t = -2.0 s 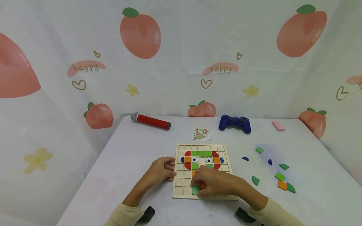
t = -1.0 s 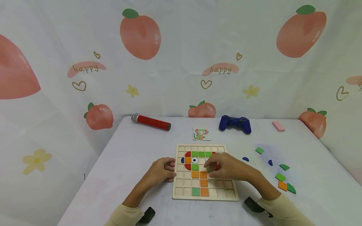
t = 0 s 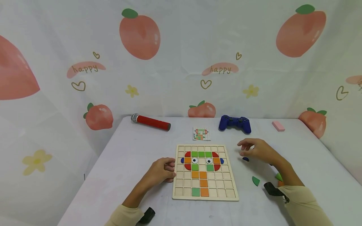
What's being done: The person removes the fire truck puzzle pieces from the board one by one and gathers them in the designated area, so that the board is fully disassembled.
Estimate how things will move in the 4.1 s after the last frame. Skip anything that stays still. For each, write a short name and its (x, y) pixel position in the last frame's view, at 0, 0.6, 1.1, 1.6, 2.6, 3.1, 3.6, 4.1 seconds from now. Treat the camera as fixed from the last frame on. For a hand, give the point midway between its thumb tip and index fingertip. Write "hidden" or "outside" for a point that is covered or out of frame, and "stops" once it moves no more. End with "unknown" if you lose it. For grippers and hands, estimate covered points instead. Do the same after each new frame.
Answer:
mint green square tile: hidden hidden (259, 150) (259, 151) (231, 154) (215, 167) (205, 176) (198, 181)
right hand: (238, 151) (253, 149) (259, 151) (259, 152) (230, 155) (212, 168) (201, 179) (194, 185)

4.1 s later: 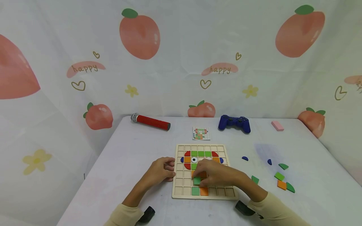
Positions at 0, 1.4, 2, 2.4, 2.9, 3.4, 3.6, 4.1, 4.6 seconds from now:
right hand: (193, 185) (197, 183) (224, 173) (243, 168) (266, 166) (279, 165) (281, 166) (281, 168) (281, 169)

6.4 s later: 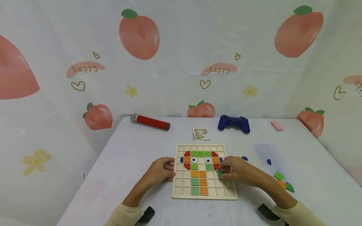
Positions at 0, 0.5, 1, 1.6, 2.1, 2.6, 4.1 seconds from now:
green quarter-circle tile: (220, 173) (212, 179) (210, 181) stops
right hand: (218, 176) (209, 183) (207, 184) (207, 186) (222, 178) (250, 172) (278, 174)

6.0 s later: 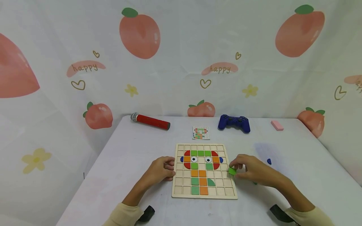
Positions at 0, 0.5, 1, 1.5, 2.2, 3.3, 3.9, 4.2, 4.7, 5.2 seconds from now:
lime green square tile: (232, 171) (211, 175) (197, 178) (188, 180) stops
right hand: (231, 174) (209, 178) (194, 181) (186, 184) (184, 185) (208, 179) (231, 178) (239, 178) (246, 180) (253, 182)

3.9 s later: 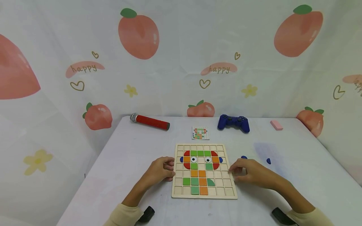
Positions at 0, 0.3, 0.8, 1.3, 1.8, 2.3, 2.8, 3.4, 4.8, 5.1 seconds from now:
green quarter-circle tile: (254, 179) (254, 179) (254, 179) (256, 180) (256, 179) (251, 176) (235, 173) (213, 172) (187, 173) (187, 173)
right hand: (231, 178) (239, 178) (246, 180) (253, 181) (254, 182) (250, 179) (233, 176) (211, 175) (184, 176) (184, 175)

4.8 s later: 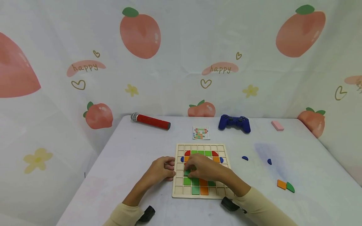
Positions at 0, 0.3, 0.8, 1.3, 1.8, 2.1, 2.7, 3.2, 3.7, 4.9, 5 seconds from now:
right hand: (184, 176) (185, 175) (184, 175) (184, 175) (197, 174) (211, 173) (243, 174) (266, 180) (275, 183) (280, 184) (278, 184)

